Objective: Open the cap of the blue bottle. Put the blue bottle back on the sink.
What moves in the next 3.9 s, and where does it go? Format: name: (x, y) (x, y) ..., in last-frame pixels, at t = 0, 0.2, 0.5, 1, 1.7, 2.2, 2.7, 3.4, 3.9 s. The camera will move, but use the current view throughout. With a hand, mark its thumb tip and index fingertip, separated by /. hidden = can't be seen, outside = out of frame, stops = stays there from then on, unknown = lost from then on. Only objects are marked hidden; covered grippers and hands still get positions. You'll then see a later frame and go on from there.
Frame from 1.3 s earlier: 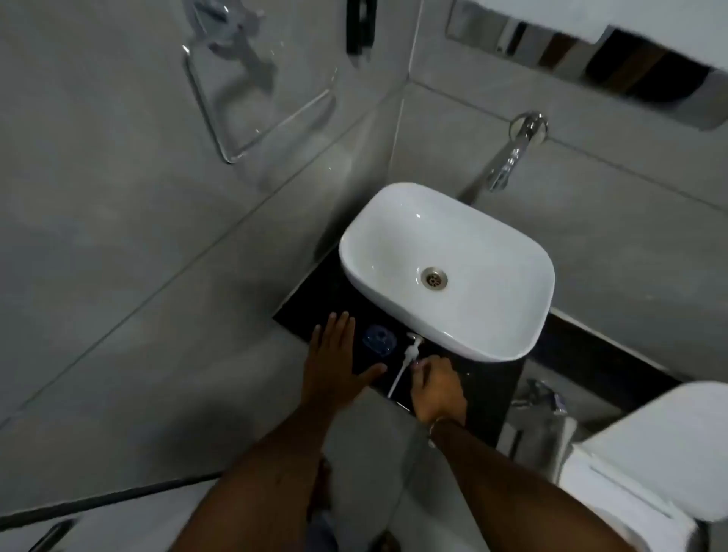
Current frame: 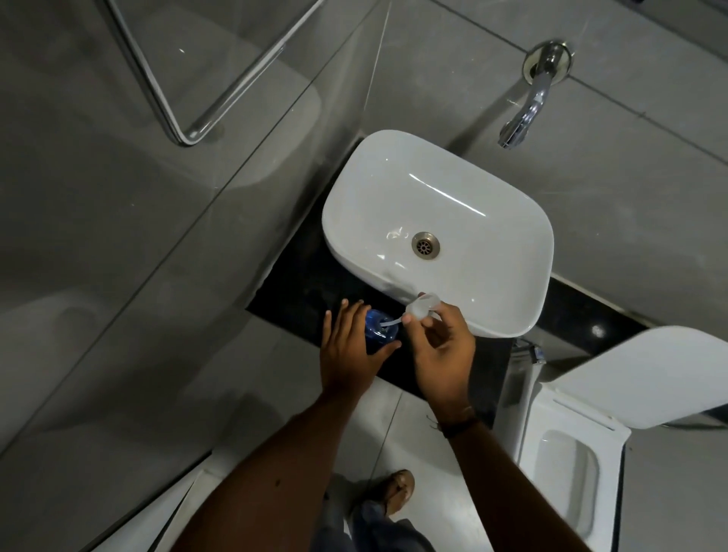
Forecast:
white pump cap with tube: (420, 310) (391, 315) (387, 321) (387, 323) (386, 322) (387, 324) (386, 324) (386, 323) (382, 314)
left hand: (397, 341)/(364, 309) (393, 336)/(363, 309) (386, 333)/(362, 311) (377, 331)/(362, 308) (386, 328)/(364, 311) (382, 333)/(363, 310) (391, 336)/(364, 310) (402, 345)/(359, 307) (392, 339)/(361, 306)
right hand: (409, 318)/(416, 309) (384, 325)/(388, 309) (379, 331)/(384, 314) (376, 337)/(399, 329) (371, 327)/(388, 324) (373, 346)/(394, 303) (381, 341)/(387, 309) (399, 352)/(402, 320) (396, 328)/(387, 323)

